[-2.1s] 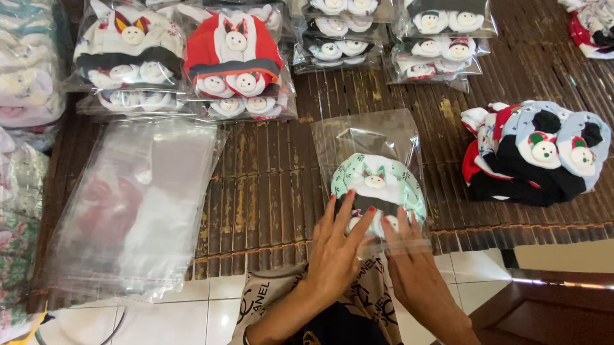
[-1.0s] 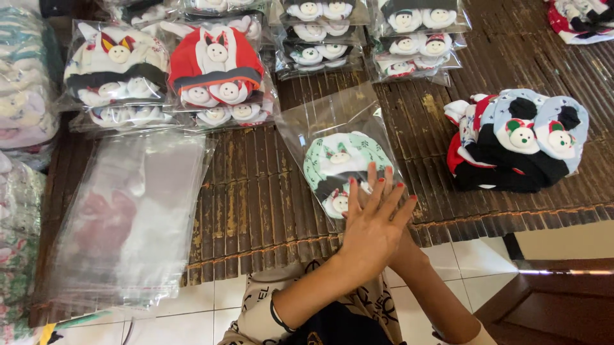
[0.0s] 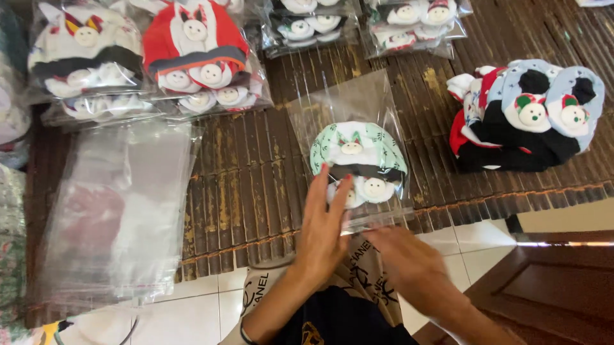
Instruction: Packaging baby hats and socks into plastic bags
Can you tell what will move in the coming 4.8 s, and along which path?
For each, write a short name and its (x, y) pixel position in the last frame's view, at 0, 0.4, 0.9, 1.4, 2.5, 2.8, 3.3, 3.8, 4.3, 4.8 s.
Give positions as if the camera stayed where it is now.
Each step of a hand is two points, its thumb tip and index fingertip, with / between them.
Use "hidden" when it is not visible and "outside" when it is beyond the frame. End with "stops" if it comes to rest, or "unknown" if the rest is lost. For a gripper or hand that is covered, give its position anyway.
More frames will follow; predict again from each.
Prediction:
mint green baby hat and socks set in clear bag: (356, 158) (350, 157) (356, 141) (360, 150) (356, 158) (352, 142) (345, 142) stops
left hand: (346, 211)/(348, 176) (330, 211)/(326, 175) (317, 160)/(329, 134) (306, 177)/(316, 151) (344, 207)/(355, 184) (346, 205)/(354, 184) (344, 203)/(352, 179) (317, 208)/(342, 178) (290, 179)/(274, 143) (299, 176)/(284, 143)
right hand: (380, 251)/(369, 236) (402, 187)/(439, 173) (421, 151)/(420, 148) (434, 170)/(439, 155) (349, 219)/(340, 186) (339, 201)/(339, 152) (343, 199)/(334, 162) (342, 195)/(355, 162) (437, 152)/(428, 162) (407, 161)/(405, 164)

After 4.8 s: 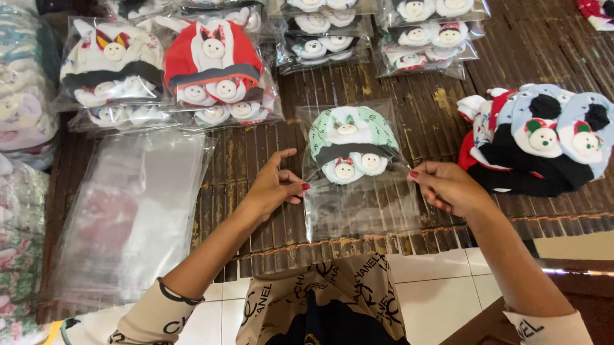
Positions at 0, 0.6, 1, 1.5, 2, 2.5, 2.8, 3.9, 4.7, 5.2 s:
mint green baby hat and socks set in clear bag: (355, 153) (359, 137) (358, 154) (358, 152) (367, 148) (130, 30) (90, 50) (97, 71) stops
light blue baby hat with black brim: (549, 143) (549, 143) (549, 143) (549, 143) (549, 143) (549, 143) (549, 143) (546, 135) (482, 78) (324, 178)
light blue baby sock with bear face: (588, 132) (588, 132) (588, 132) (588, 132) (588, 132) hidden hidden (607, 117) (425, 163) (344, 183)
light blue baby sock with bear face: (540, 125) (540, 125) (540, 125) hidden hidden hidden hidden (546, 124) (394, 173) (315, 199)
left hand: (307, 186)/(293, 153) (307, 160)/(284, 123) (307, 194)/(308, 156) (323, 170)/(297, 144) (338, 165)/(322, 124) (111, 63)/(64, 13) (50, 73)/(36, 33) (324, 164)/(349, 140) (325, 159)/(359, 161) (312, 195)/(300, 165)
right hand: (416, 174)/(413, 177) (424, 148)/(418, 153) (415, 187)/(410, 189) (426, 152)/(424, 154) (428, 148)/(424, 131) (243, 67)/(222, 40) (172, 70)/(145, 49) (524, 183)/(537, 117) (564, 67)/(575, 23) (359, 176)/(365, 164)

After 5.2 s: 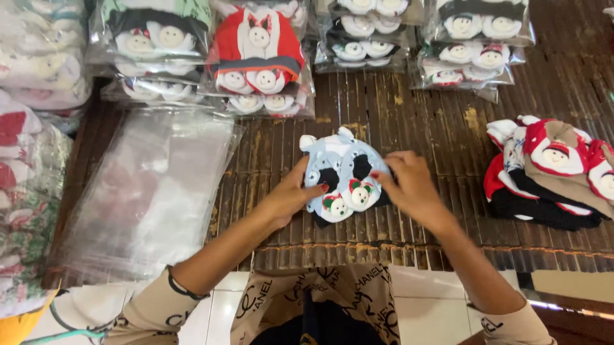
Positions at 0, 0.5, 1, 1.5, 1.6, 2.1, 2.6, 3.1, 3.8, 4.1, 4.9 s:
light blue baby hat with black brim: (343, 172) (334, 167) (334, 170) (335, 163) (341, 163) (338, 167) (341, 157) (341, 160) (340, 164) (338, 164) (344, 163)
light blue baby sock with bear face: (362, 180) (350, 173) (382, 150) (403, 161) (403, 161) (403, 161) (403, 161) (403, 161) (403, 161) (403, 161) (423, 154)
light blue baby sock with bear face: (329, 192) (317, 184) (318, 183) (320, 180) (316, 182) (401, 154) (353, 200) (333, 210) (331, 208) (336, 211) (336, 211)
left hand: (329, 187)/(321, 157) (312, 183)/(289, 126) (313, 194)/(315, 172) (302, 179)/(305, 171) (305, 174)/(308, 167) (324, 202)/(327, 189) (333, 173)/(333, 172) (332, 188)/(333, 182) (317, 189)/(320, 173) (317, 190)/(317, 167) (343, 172)/(344, 170)
right hand: (376, 176)/(383, 166) (366, 166)/(369, 146) (407, 150)/(401, 148) (341, 212)/(339, 179) (320, 223)/(316, 186) (449, 137)/(417, 142) (366, 217)/(350, 208) (338, 217)/(330, 200) (335, 227)/(331, 222) (370, 212)/(365, 208) (430, 165)/(432, 157)

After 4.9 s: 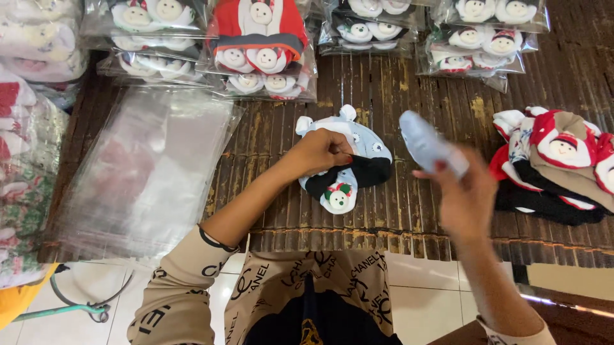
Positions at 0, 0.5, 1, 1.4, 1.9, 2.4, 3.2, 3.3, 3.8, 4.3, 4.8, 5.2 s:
light blue baby hat with black brim: (347, 151) (345, 147) (343, 149) (342, 149) (346, 152) (345, 152) (345, 152) (345, 152) (345, 152) (351, 156) (406, 190) (403, 186)
light blue baby sock with bear face: (429, 144) (372, 176) (370, 186) (370, 187) (371, 188) (371, 186) (371, 186) (371, 186) (371, 186) (380, 188) (449, 206) hidden
light blue baby sock with bear face: (339, 196) (339, 196) (339, 196) (340, 198) (345, 200) (341, 200) (341, 200) (341, 200) (341, 200) (346, 204) (423, 230) hidden
clear plastic bag: (146, 172) (146, 172) (146, 172) (146, 172) (146, 172) (145, 171) (255, 171) (264, 143) (274, 150) (289, 152) (371, 132) (368, 144)
left hand: (346, 161)/(347, 158) (353, 171)/(356, 167) (345, 176)/(352, 166) (320, 212)/(326, 198) (328, 208)/(333, 202) (188, 176)/(183, 157) (288, 158)/(265, 129) (322, 216)/(287, 156) (276, 190)/(278, 190) (301, 199)/(297, 194) (399, 175)/(393, 177) (401, 177)/(396, 173)
right hand: (436, 156)/(438, 147) (357, 195)/(350, 189) (404, 190)/(391, 173) (384, 190)/(372, 164) (381, 194)/(370, 174) (405, 194)/(397, 168) (309, 186)/(303, 191) (326, 174)/(328, 184) (400, 149)/(408, 154) (377, 160)/(388, 141) (438, 178)/(448, 146) (380, 248)/(403, 191)

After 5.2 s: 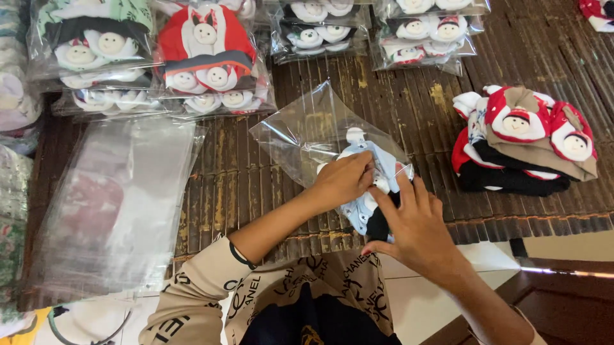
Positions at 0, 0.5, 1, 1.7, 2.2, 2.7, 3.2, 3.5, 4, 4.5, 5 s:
light blue baby hat with black brim: (372, 184) (382, 178) (398, 200) (380, 181) (373, 169) (345, 181) (350, 177) (354, 178) (373, 179) (328, 179) (323, 152)
light blue baby sock with bear face: hidden hidden hidden hidden hidden hidden hidden hidden (402, 220) (349, 222) (350, 187)
light blue baby sock with bear face: hidden hidden hidden hidden hidden hidden (387, 215) (391, 216) (374, 229) (317, 229) (328, 197)
clear plastic bag: (328, 149) (320, 135) (344, 138) (321, 141) (315, 140) (316, 160) (325, 162) (330, 150) (359, 158) (320, 159) (319, 157)
left hand: (370, 175)/(366, 172) (325, 166)/(344, 151) (359, 182)/(366, 168) (342, 161)/(349, 132) (350, 178)/(360, 146) (384, 246)/(401, 209) (377, 206)/(376, 168) (369, 225)/(384, 192) (359, 235)/(360, 199) (312, 253)/(307, 200) (312, 212)/(324, 194)
right hand: (362, 248)/(373, 189) (411, 210)/(406, 185) (429, 238)/(427, 209) (395, 209)/(395, 195) (381, 195)/(388, 177) (366, 211)/(368, 195) (377, 224)/(382, 185) (405, 205)/(417, 160) (408, 233)/(401, 187) (360, 237)/(356, 198) (365, 200)/(367, 191)

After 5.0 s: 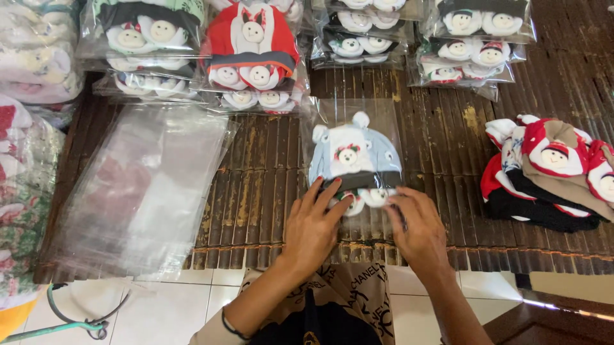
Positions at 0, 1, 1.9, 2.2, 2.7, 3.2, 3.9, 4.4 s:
light blue baby hat with black brim: (352, 156) (351, 162) (346, 150) (346, 150) (349, 142) (349, 145) (359, 152) (276, 0)
light blue baby sock with bear face: (378, 196) (385, 196) (374, 185) (369, 188) (376, 169) (366, 185) (375, 187) (297, 59)
light blue baby sock with bear face: (349, 202) hidden (342, 195) (337, 195) (338, 174) (333, 184) (339, 180) (256, 55)
clear plastic bag: (352, 161) (354, 176) (352, 177) (352, 179) (352, 157) (350, 154) (361, 161) (279, 14)
left hand: (332, 215)/(348, 198) (367, 248)/(376, 216) (316, 213)/(293, 170) (300, 208)/(285, 176) (298, 183)/(278, 138) (296, 194)/(290, 150) (313, 181)/(302, 130) (215, 55)/(223, 15)
right hand: (387, 210)/(391, 201) (343, 241)/(353, 198) (408, 180)/(406, 186) (413, 186)/(411, 191) (416, 170)/(410, 173) (403, 197)/(400, 196) (417, 193)/(414, 169) (339, 57)/(335, 38)

